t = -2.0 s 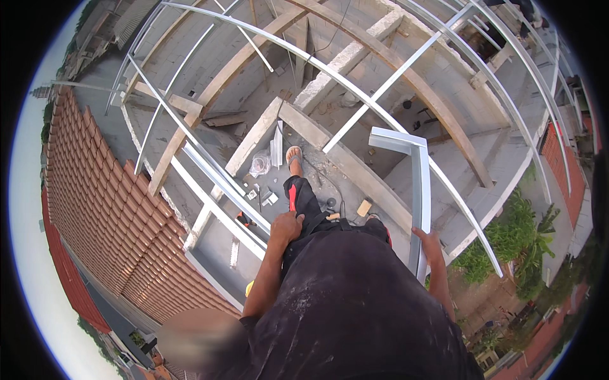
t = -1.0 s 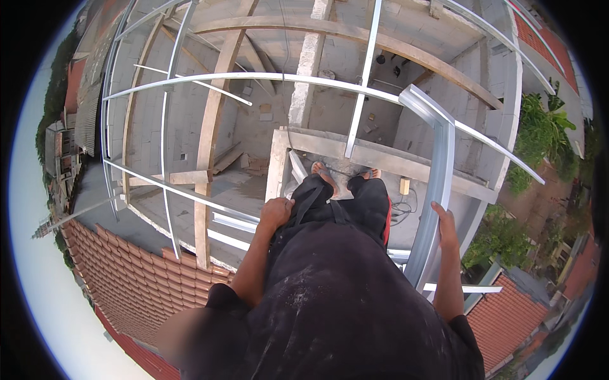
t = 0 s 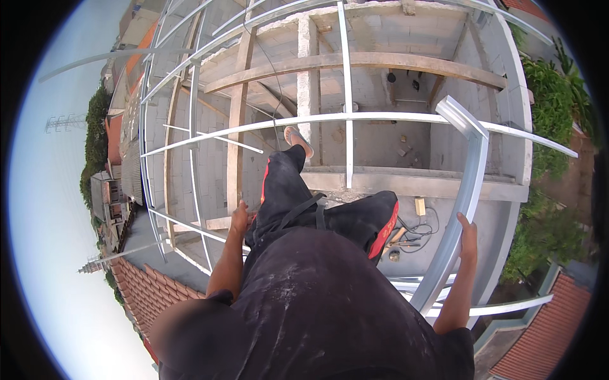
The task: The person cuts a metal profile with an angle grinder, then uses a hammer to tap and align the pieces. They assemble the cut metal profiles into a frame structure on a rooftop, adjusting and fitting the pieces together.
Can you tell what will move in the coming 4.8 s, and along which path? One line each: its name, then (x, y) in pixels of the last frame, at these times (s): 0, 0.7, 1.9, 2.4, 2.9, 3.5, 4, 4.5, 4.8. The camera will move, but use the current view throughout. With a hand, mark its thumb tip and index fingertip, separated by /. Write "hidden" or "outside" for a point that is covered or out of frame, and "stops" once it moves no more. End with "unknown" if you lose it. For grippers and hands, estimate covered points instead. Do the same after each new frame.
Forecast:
L-shaped silver metal profile: (470, 190) (444, 157) (323, 104) (300, 79) (286, 65) (299, 38) (310, 36) (306, 16) outside
left hand: (244, 200)/(247, 204) (250, 175)/(250, 182) (278, 123)/(273, 124) (252, 127)/(246, 138) (257, 128)/(256, 135) (248, 123)/(247, 133) (228, 135)/(230, 144) (235, 87)/(229, 89) (247, 33)/(241, 27)
right hand: (460, 212)/(457, 217) (423, 187)/(429, 191) (303, 130)/(324, 129) (283, 102)/(303, 97) (272, 88)/(289, 78) (285, 71)/(299, 64) (296, 63)/(313, 65) (298, 29)/(309, 30) (300, 4)/(312, 2)

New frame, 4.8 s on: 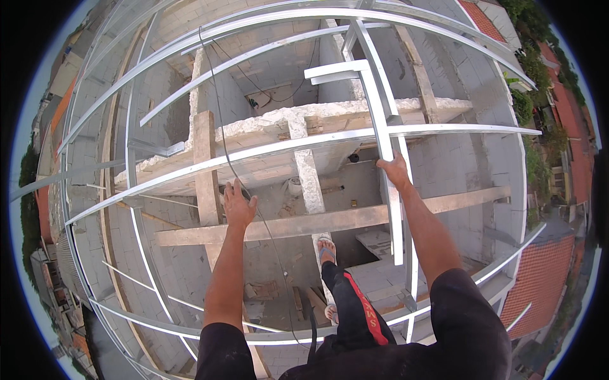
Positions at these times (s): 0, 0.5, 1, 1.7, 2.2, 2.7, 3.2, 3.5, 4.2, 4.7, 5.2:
L-shaped silver metal profile: (381, 128) (355, 110) (351, 112) (354, 113) (351, 111) (349, 116) (387, 65) (435, 46) outside (339, 0) (343, 7)
left hand: (256, 199)/(237, 179) (268, 171)/(254, 148) (268, 169)/(249, 146) (267, 170)/(250, 147) (265, 173)/(249, 150) (272, 171)/(251, 158) (273, 161)/(255, 159) (273, 166)/(257, 164) (275, 169)/(255, 162) (267, 17)/(256, 11) (277, 15)/(263, 15)
right hand: (380, 163)/(391, 154) (358, 140)/(371, 128) (362, 146)/(372, 130) (363, 145)/(373, 129) (361, 146)/(371, 130) (359, 148)/(372, 131) (405, 99)/(415, 85) (439, 87)/(449, 78) (353, 8)/(371, 2) (343, 12)/(355, 5) (348, 16)/(359, 8)

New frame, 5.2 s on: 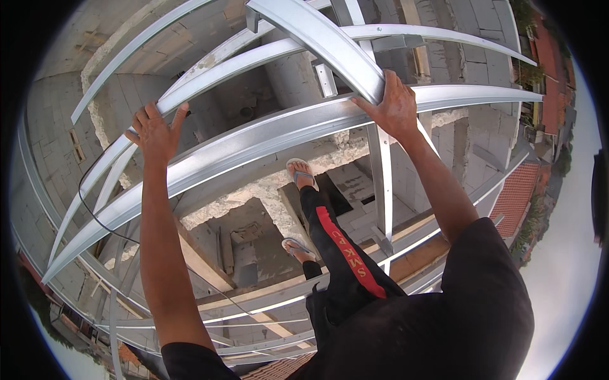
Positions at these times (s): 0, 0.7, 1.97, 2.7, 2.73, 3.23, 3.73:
L-shaped silver metal profile: (343, 55) (329, 58) (337, 57) (331, 48) (329, 50) (330, 62) (338, 52)
left hand: (185, 109)/(153, 108) (191, 116)/(154, 115) (192, 108)/(154, 105) (196, 107)/(157, 105) (196, 107)/(157, 105) (188, 77)/(166, 91) (189, 72)/(177, 88)
right hand: (355, 100)/(382, 73) (353, 106)/(378, 80) (353, 97)/(378, 78) (355, 96)/(380, 76) (355, 97)/(380, 76) (370, 116)/(391, 81) (413, 139)/(428, 103)

